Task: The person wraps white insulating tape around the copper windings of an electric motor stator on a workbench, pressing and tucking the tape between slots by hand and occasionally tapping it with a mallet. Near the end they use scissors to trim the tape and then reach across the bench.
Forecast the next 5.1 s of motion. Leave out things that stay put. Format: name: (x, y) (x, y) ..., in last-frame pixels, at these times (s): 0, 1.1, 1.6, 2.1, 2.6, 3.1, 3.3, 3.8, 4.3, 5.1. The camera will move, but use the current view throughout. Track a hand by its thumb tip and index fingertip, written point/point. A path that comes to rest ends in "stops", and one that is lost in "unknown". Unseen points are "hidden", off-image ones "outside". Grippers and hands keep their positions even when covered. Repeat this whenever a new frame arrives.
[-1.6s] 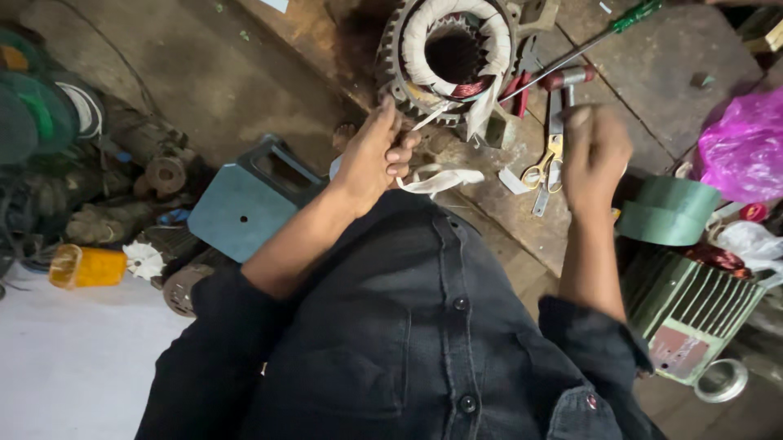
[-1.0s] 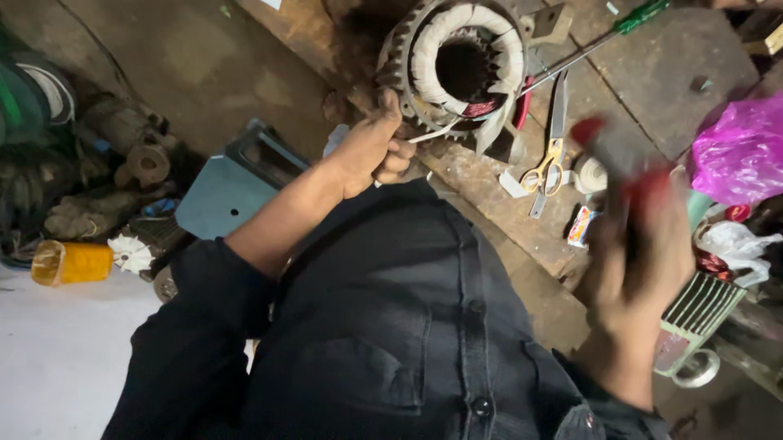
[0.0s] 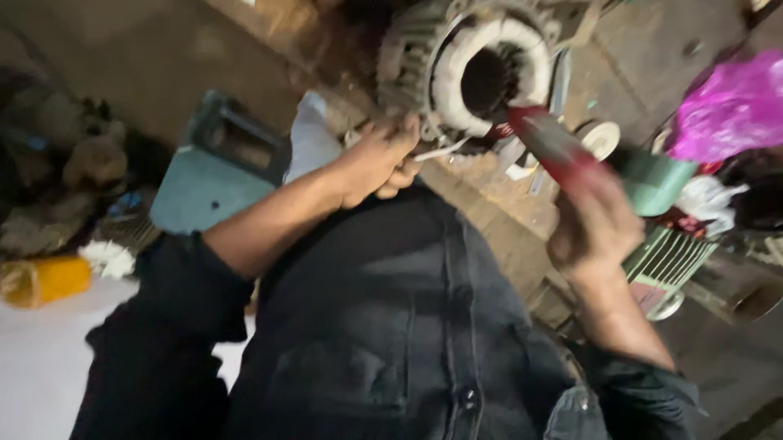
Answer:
electric motor stator: (471, 71) (469, 80) (468, 71) (462, 49) (473, 53) (465, 49) (479, 77) stops
red-headed mallet: (573, 177) (541, 135) (618, 89) (562, 89) (538, 134) stops
strip of white insulating tape: (440, 152) (433, 158) (435, 140) (419, 117) (406, 92) (398, 90) (409, 114) (432, 219) (431, 228) (482, 177)
left hand: (419, 116)/(422, 148) (412, 124)/(415, 152) (408, 112)/(412, 135) (399, 86)/(366, 49) (422, 43)/outside (408, 40)/outside (401, 102)/(384, 97) (411, 187)/(436, 169) (432, 191)/(454, 186) (445, 132)/(464, 117)
right hand: (557, 194)/(558, 185) (562, 177)/(559, 122) (612, 147)/(630, 103) (578, 78)/(600, 48) (594, 31)/(583, 11) (441, 38)/outside (520, 113)/(529, 94) (411, 265)/(403, 248) (447, 192)/(457, 171) (489, 161)/(503, 155)

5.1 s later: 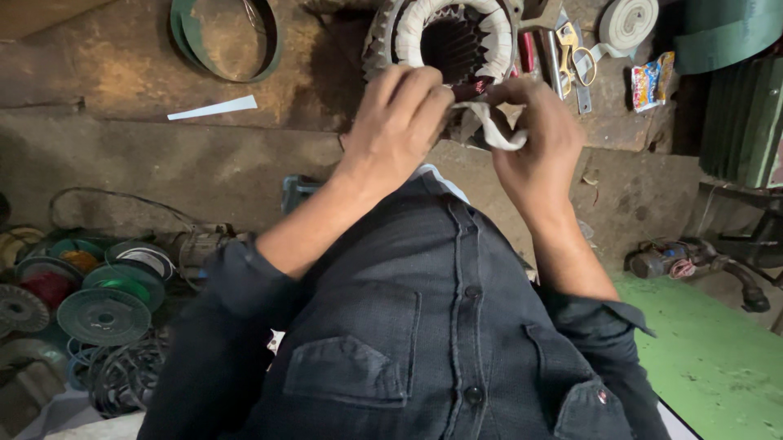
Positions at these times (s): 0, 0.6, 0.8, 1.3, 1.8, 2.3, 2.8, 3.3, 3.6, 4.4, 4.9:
strip of white insulating tape: (494, 130) (485, 132) (486, 141) (494, 177) (530, 182) (583, 184) (484, 106) (470, 119) (465, 124) (471, 124) (472, 101)
left hand: (440, 110)/(446, 89) (445, 88)/(454, 79) (445, 92)/(453, 83) (451, 89)/(462, 86) (457, 93)/(462, 99) (454, 95)/(472, 86) (459, 108)/(474, 97) (463, 129)/(473, 114) (462, 134)/(466, 132) (456, 131)/(469, 117) (454, 105)/(459, 86)
right hand: (495, 111)/(500, 99) (493, 102)/(481, 73) (492, 123)/(498, 96) (516, 217)/(516, 214) (617, 224)/(630, 215) (687, 135)/(715, 109) (531, 102)/(528, 79) (543, 87)/(536, 62) (525, 96)/(513, 65) (497, 78)/(477, 55) (479, 105)/(485, 73)

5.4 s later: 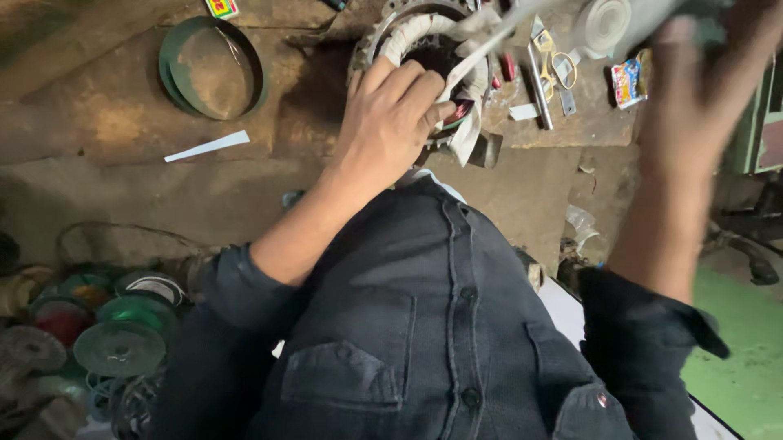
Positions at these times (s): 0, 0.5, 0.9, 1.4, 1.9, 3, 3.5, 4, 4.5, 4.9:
red-headed mallet: (535, 73) (535, 73) (535, 73) (535, 73) (535, 73) (535, 73) (535, 73) (535, 73) (526, 12) (513, 148)
strip of white insulating tape: (483, 49) (459, 50) (457, 46) (455, 56) (589, 235) (449, 198) (442, 180) (430, 209) (414, 136) (419, 140)
left hand: (452, 107)/(438, 93) (454, 109)/(438, 92) (454, 107)/(438, 87) (453, 106)/(438, 85) (449, 109)/(441, 73) (449, 123)/(433, 106) (446, 130)/(433, 113) (381, 147)/(400, 160) (370, 115)/(387, 129) (383, 116)/(390, 134)
right hand: (644, 63)/(710, 15) (446, 151)/(475, 137) (486, 159)/(497, 155) (449, 176)/(442, 175) (696, 293)/(698, 293) (450, 245)/(463, 238) (391, 260)/(415, 255) (485, 245)/(495, 238) (536, 37)/outside (566, 165)/(544, 139)

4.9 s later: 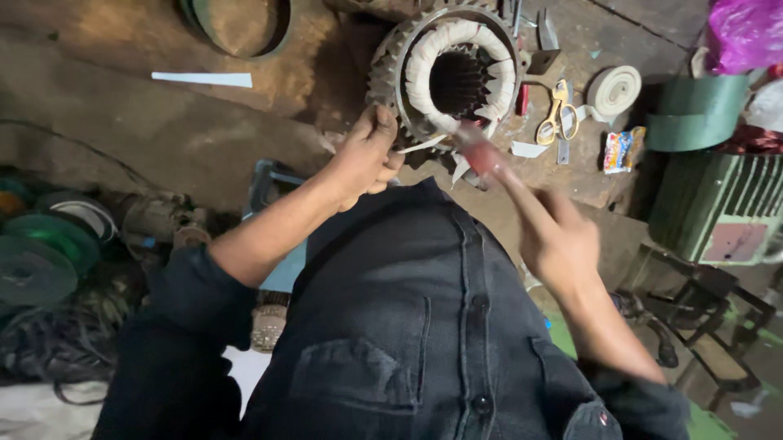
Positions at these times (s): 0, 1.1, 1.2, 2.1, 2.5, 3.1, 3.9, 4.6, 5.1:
red-headed mallet: (508, 181) (572, 110) (626, 92) (577, 88) (545, 95) stops
strip of white insulating tape: (422, 145) (409, 161) (411, 161) (415, 143) (408, 116) (472, 209) (454, 198) (440, 209) (493, 174)
left hand: (395, 111)/(395, 131) (391, 124)/(399, 142) (390, 125)/(399, 142) (391, 111)/(398, 121) (378, 85)/(381, 92) (453, 243)/(473, 237) (441, 231)/(466, 218) (420, 168)/(433, 156) (439, 162)/(450, 145)
right hand: (552, 212)/(541, 181) (582, 181)/(577, 156) (591, 172)/(589, 137) (576, 123)/(594, 92) (558, 45)/(541, 37) (484, 204)/(456, 201) (462, 190)/(463, 169) (446, 187)/(452, 180) (488, 168)/(496, 168)

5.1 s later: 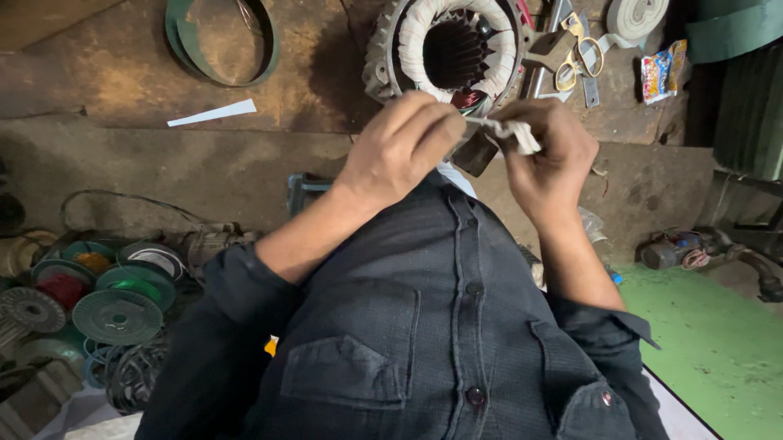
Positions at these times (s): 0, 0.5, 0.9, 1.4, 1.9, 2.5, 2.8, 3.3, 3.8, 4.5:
electric motor stator: (450, 54) (450, 54) (450, 54) (437, 52) (440, 48) (448, 60) (447, 71) (451, 81) (450, 80) (441, 67)
strip of white insulating tape: (511, 132) (522, 117) (546, 185) (580, 184) (537, 127) (524, 119) (548, 93) (492, 151) (484, 124) (472, 151)
left hand: (451, 134)/(458, 113) (460, 98)/(466, 85) (455, 91)/(451, 89) (447, 104)/(448, 97) (446, 104)/(453, 99) (457, 119)/(477, 113) (453, 146)/(476, 127) (466, 164)/(466, 168) (467, 162)/(470, 165) (456, 147)/(456, 142)
right hand: (505, 127)/(514, 124) (517, 159)/(531, 141) (621, 257)/(631, 257) (713, 235)/(696, 237) (620, 180)/(628, 119) (559, 114)/(573, 108) (523, 132)/(543, 136) (526, 113)/(507, 90) (509, 112)/(483, 90) (480, 94)/(469, 88)

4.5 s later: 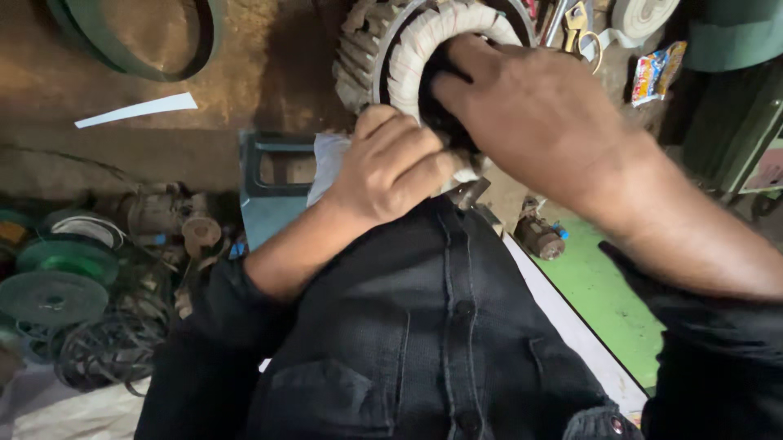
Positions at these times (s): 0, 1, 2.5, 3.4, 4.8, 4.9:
electric motor stator: (438, 73) (442, 49) (437, 50) (427, 30) stops
red-headed mallet: (555, 22) (555, 22) (555, 22) (555, 22) outside outside
strip of white insulating tape: (467, 171) (527, 45) (442, 116) (458, 190) (422, 146) (427, 151)
left hand: (450, 164)/(452, 163) (478, 102)/(457, 94) (454, 127)/(465, 57) (449, 112)/(441, 85) (356, 82)/(363, 80) (356, 84)/(375, 82)
right hand: (480, 110)/(468, 102) (493, 138)/(516, 131) (481, 136)/(478, 115) (447, 265)/(445, 254) (534, 27)/outside (575, 32)/outside

